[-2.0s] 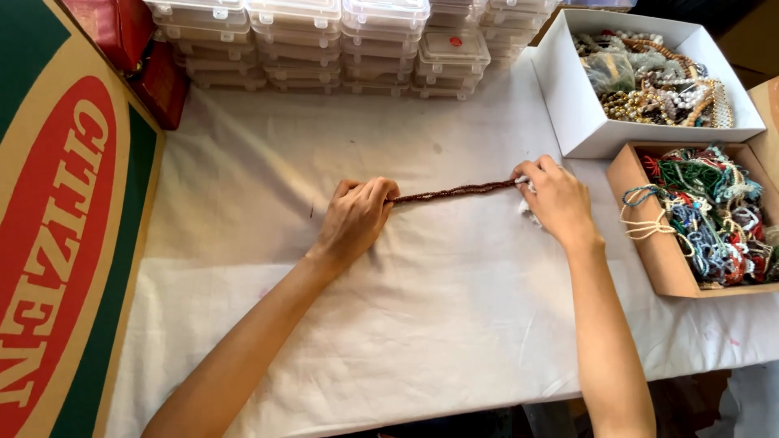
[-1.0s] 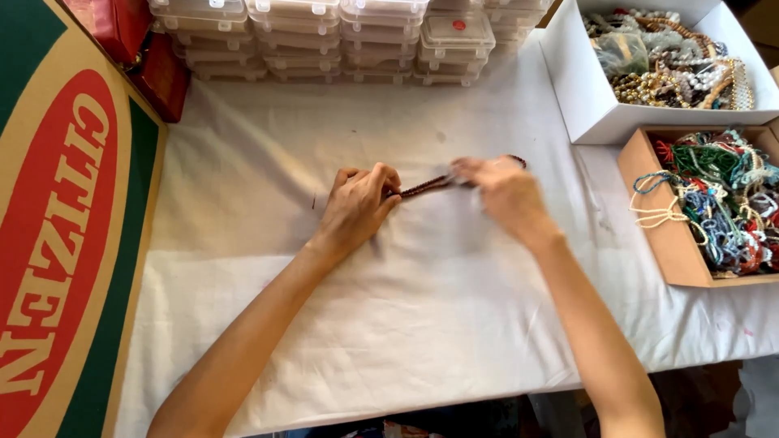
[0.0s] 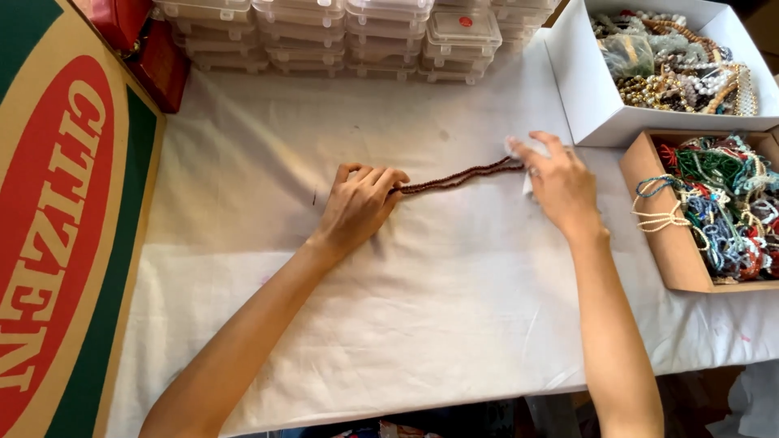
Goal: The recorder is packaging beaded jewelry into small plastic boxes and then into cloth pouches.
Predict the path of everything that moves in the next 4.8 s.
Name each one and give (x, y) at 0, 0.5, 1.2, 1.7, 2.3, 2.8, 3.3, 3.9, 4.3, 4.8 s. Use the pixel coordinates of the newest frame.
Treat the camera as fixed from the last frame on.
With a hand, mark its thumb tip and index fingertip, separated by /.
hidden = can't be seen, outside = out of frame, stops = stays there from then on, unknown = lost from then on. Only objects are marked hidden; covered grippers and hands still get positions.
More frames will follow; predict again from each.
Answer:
small white wiping cloth: (521, 165) (522, 176) (534, 176) (433, 191) (401, 192) (492, 148) (518, 162) (544, 157) (511, 175) (528, 200)
left hand: (402, 194)/(400, 182) (404, 195)/(400, 189) (401, 199)/(404, 194) (403, 207)/(394, 196) (401, 205)/(397, 178) (401, 204)/(395, 179) (401, 200)/(393, 181) (401, 200)/(393, 185) (398, 194)/(393, 177) (389, 182)/(390, 170)
right hand: (531, 163)/(514, 140) (518, 180)/(519, 164) (524, 176)/(528, 162) (444, 202)/(418, 179) (440, 199)/(415, 173) (511, 164)/(487, 146) (534, 171)/(507, 153) (556, 169)/(533, 144) (509, 174)/(502, 164) (510, 187)/(506, 173)

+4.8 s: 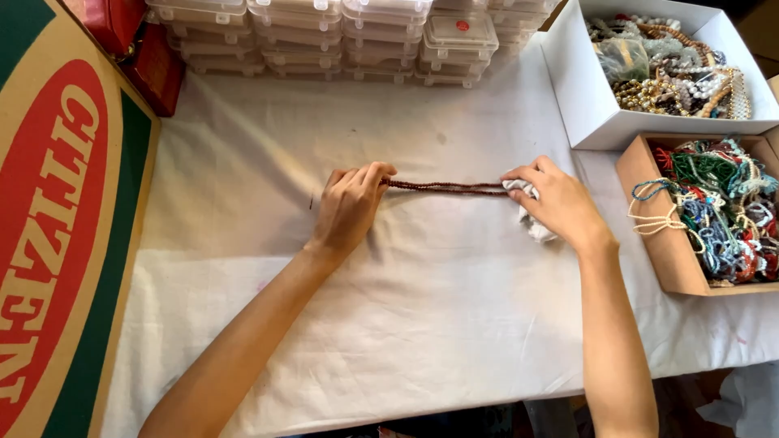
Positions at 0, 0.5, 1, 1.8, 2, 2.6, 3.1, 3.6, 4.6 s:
dark brown beaded necklace: (446, 187) (464, 173) (462, 169) (456, 178) (447, 176) (455, 177) (453, 183) (460, 179) (460, 184)
small white wiping cloth: (527, 204) (533, 185) (444, 183) (524, 167) (470, 156) (511, 164) (519, 193) (532, 175) (522, 156)
left hand: (389, 186)/(390, 174) (399, 195)/(403, 180) (405, 204)/(394, 195) (395, 200)/(396, 177) (394, 201)/(395, 179) (396, 200)/(394, 182) (394, 195)/(393, 179) (395, 188)/(395, 182) (402, 208)/(396, 201)
right hand: (510, 192)/(505, 178) (527, 169)/(533, 154) (459, 200)/(439, 183) (532, 174)/(515, 159) (490, 176)/(471, 160) (515, 169)/(498, 146) (518, 190)/(510, 166) (529, 168)/(529, 151) (534, 163)/(518, 155)

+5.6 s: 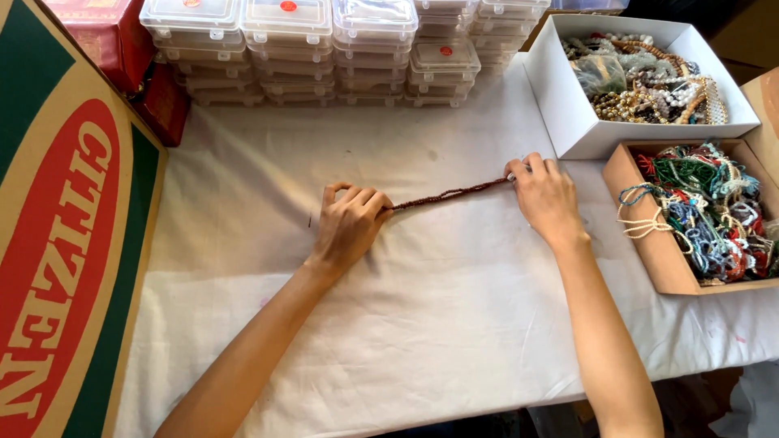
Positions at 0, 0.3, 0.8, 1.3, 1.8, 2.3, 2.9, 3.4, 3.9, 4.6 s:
dark brown beaded necklace: (450, 193) (456, 190) (436, 203) (440, 200) (439, 200) (442, 199) (440, 189) (440, 192) (436, 193) (445, 191)
small white wiping cloth: (514, 178) (525, 202) (449, 205) (400, 220) (491, 181) (503, 195) (403, 212) (501, 177) (495, 192) (517, 209)
right hand: (518, 181)/(509, 171) (519, 184)/(511, 175) (469, 209)/(448, 195) (430, 222)/(404, 206) (498, 191)/(483, 173) (502, 183)/(503, 177) (418, 227)/(408, 191) (516, 180)/(498, 169) (502, 183)/(482, 173) (518, 184)/(499, 163)

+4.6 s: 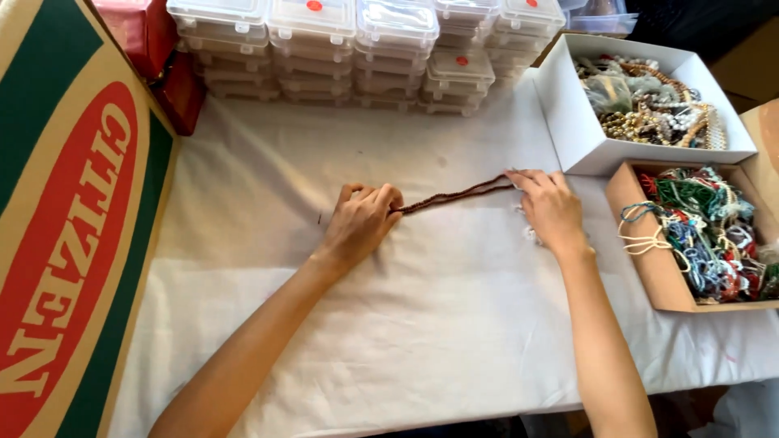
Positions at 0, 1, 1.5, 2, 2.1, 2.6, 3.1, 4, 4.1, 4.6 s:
dark brown beaded necklace: (455, 196) (463, 195) (450, 199) (461, 196) (454, 198) (423, 234) (427, 230) (438, 229) (440, 230) (433, 231)
small white wiping cloth: (526, 217) (529, 187) (491, 195) (563, 192) stops
left hand: (401, 216)/(395, 203) (409, 223)/(411, 193) (404, 219)/(399, 207) (401, 211)/(406, 209) (401, 214)/(411, 209) (401, 208)/(404, 191) (412, 209)/(409, 222) (432, 227)/(431, 218) (434, 233)/(430, 221) (431, 226)/(429, 214)
right hand: (526, 194)/(508, 172) (520, 193)/(521, 178) (504, 205)/(483, 191) (419, 232)/(418, 201) (413, 233)/(415, 212) (454, 221)/(457, 216) (442, 208)/(445, 202) (448, 208)/(455, 195) (446, 211)/(452, 200) (454, 208)/(452, 203)

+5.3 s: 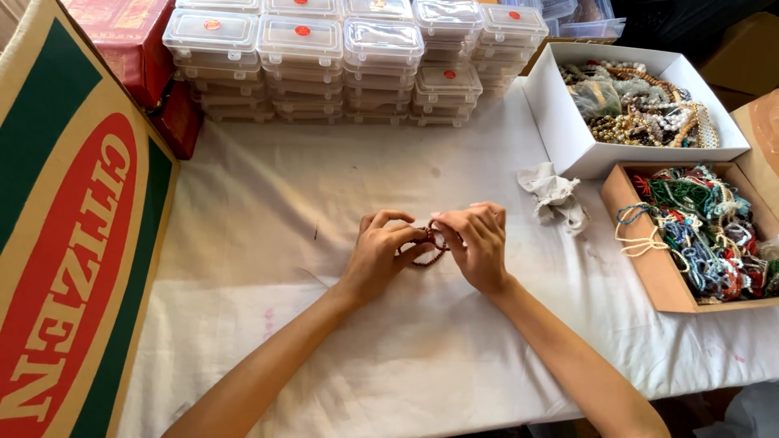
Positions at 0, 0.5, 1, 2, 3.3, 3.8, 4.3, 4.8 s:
dark brown beaded necklace: (428, 242) (422, 230) (412, 232) (425, 240) (424, 236) (403, 218) (395, 217) (420, 223)
left hand: (426, 247)/(428, 238) (417, 227)/(422, 214) (410, 220)/(414, 201) (418, 235)/(420, 233) (420, 238)/(423, 234) (392, 206)/(404, 206) (371, 198)/(382, 204) (407, 229)/(416, 221)
right hand: (437, 224)/(439, 215) (424, 229)/(428, 204) (424, 244)/(416, 228) (430, 225)/(438, 217) (432, 228)/(426, 217) (426, 234)/(422, 225) (443, 237)/(424, 246) (440, 227)/(428, 209)

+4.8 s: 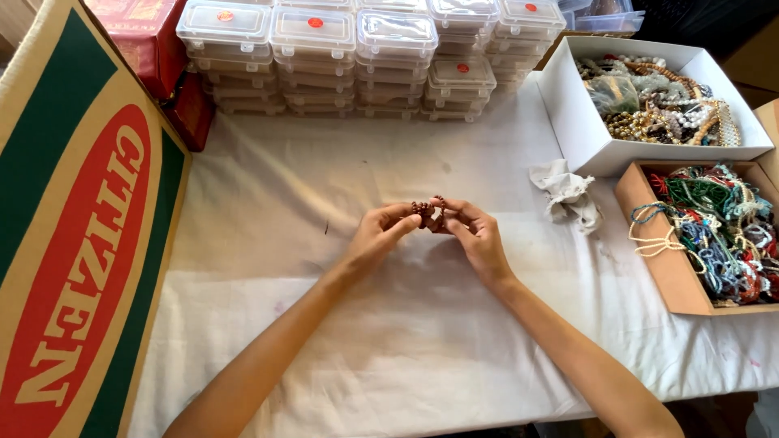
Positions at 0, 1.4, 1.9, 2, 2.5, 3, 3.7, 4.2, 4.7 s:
left hand: (415, 220)/(424, 212) (422, 226)/(428, 224) (427, 227)/(425, 219) (427, 227)/(425, 217) (424, 223)/(423, 218) (424, 238)/(414, 209) (423, 231)/(428, 221) stops
right hand: (448, 219)/(437, 200) (435, 225)/(426, 203) (436, 220)/(423, 207) (435, 221)/(422, 209) (437, 219)/(426, 213) (439, 217)/(440, 205) stops

